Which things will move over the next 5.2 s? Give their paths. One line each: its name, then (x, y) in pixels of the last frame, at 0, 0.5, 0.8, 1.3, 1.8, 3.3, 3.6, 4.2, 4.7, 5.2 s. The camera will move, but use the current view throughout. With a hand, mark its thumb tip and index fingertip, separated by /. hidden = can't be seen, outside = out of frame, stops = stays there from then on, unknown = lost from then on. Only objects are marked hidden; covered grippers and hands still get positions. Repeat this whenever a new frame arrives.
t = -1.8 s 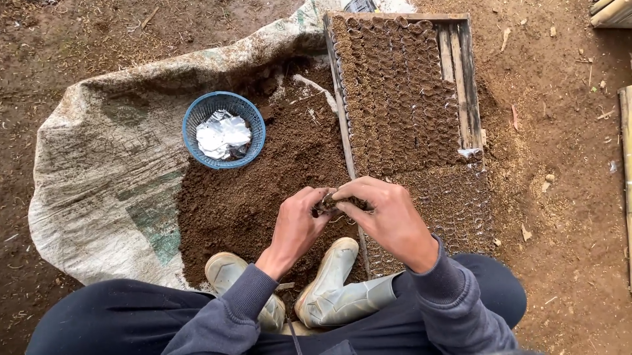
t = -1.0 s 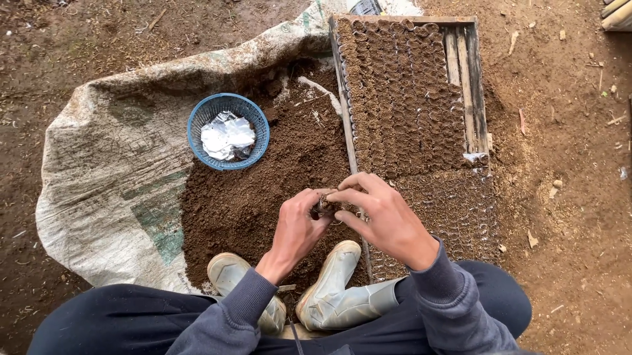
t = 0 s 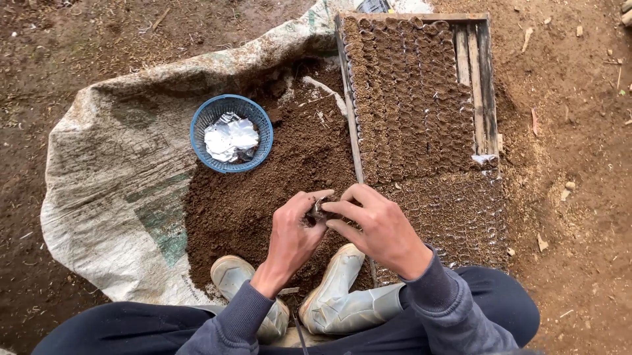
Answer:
small soil-filled plastic seedling bag: (320, 210) (323, 210) (327, 206) (324, 208) (324, 215) (325, 201) (335, 212) (332, 208) stops
right hand: (331, 218)/(328, 209) (339, 215)/(336, 207) (339, 214)/(338, 212) (340, 214)/(332, 206) (328, 218)/(330, 212) (343, 236)/(338, 232) (362, 220)/(348, 210) (358, 209)/(350, 194) (344, 211)/(338, 197) (344, 202)/(334, 199)

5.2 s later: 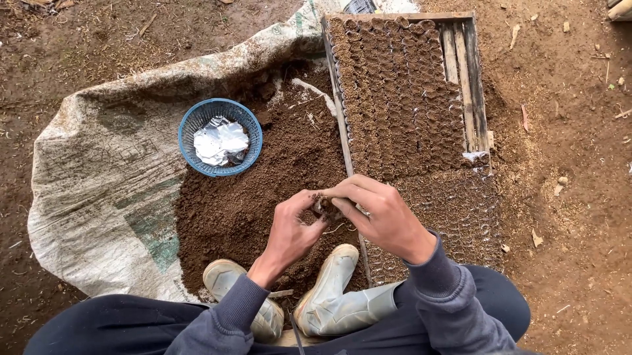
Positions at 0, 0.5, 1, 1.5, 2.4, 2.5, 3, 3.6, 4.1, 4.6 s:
small soil-filled plastic seedling bag: (323, 205) (321, 205) (329, 205) (329, 204) (307, 208) (309, 206) (322, 205) (324, 203) (322, 201) (332, 198)
left hand: (333, 212)/(333, 198) (335, 211)/(330, 196) (335, 215)/(338, 207) (328, 213)/(327, 195) (321, 209)/(326, 188) (322, 208)/(327, 187) (326, 211)/(326, 193) (324, 207)/(327, 196) (330, 207)/(324, 188) (332, 207)/(331, 190)
right hand: (335, 200)/(325, 197) (333, 210)/(329, 206) (320, 220)/(325, 193) (328, 218)/(324, 192) (323, 211)/(308, 198) (324, 209)/(308, 200) (310, 218)/(310, 189) (319, 206)/(316, 186) (326, 195)/(324, 188) (327, 200)/(328, 188)

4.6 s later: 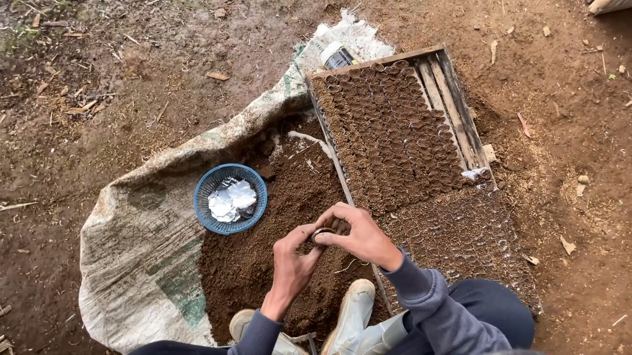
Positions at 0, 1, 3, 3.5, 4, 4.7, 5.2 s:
small soil-filled plastic seedling bag: (324, 235) (435, 120) (454, 109) hidden hidden hidden hidden
left hand: (326, 244)/(322, 227) (328, 245)/(311, 219) unknown
right hand: (318, 238)/(318, 226) (437, 118)/(432, 113) (456, 97)/(446, 106) (440, 93)/(437, 89) (246, 205)/(241, 201) (239, 209)/(241, 207) (272, 193)/(274, 204)

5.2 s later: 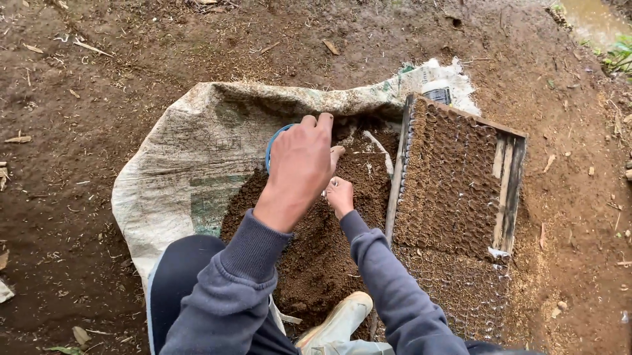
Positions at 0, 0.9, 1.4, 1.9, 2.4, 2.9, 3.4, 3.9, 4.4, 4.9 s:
small clear plastic seedling bag: (327, 190) (361, 232) (391, 229) (414, 257) (414, 253) (412, 250) (409, 256) (412, 244) (406, 244) (408, 252)
left hand: (337, 151)/(323, 125) (366, 251)/(360, 235) (401, 248)/(384, 239) (408, 250)/(407, 247) (417, 281)/(402, 248) (406, 252)/(405, 248) (406, 254)/(409, 253) (412, 253)/(407, 255) (411, 253)/(410, 256) (406, 252)/(414, 253)
right hand: (330, 178)/(327, 189) (377, 222)/(365, 230) (405, 220)/(392, 228) (444, 250)/(413, 235) (429, 244)/(423, 244) (427, 247)/(421, 247) (413, 249)/(411, 252) (415, 251)/(418, 248) (410, 256)/(412, 255) (413, 253)/(410, 253)

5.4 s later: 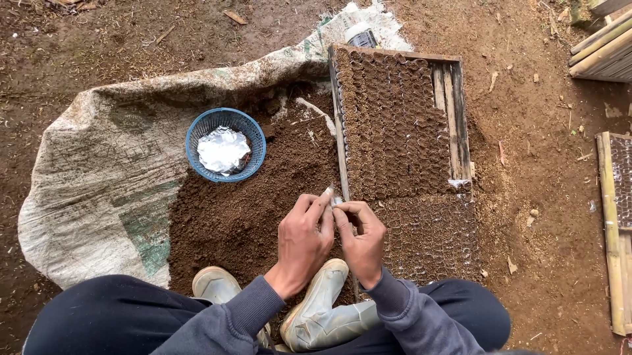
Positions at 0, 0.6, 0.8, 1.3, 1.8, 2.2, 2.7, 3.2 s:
small clear plastic seedling bag: (335, 201) (325, 205) (319, 205) (286, 207) (290, 208) (291, 197) (281, 196) (281, 196)
left hand: (326, 208)/(333, 194) (323, 207)/(329, 196) (317, 199)/(321, 190) (287, 203)/(290, 198) (290, 208)/(293, 200) (291, 197)/(297, 187) (284, 196)/(288, 188) (277, 195)/(282, 192)
right hand: (336, 210)/(335, 210) (330, 207)/(327, 206) (325, 203)/(321, 203) (279, 250)/(282, 220) (275, 258)/(282, 237) (265, 241)/(287, 215) (278, 227)/(274, 215) (318, 202)/(323, 193)

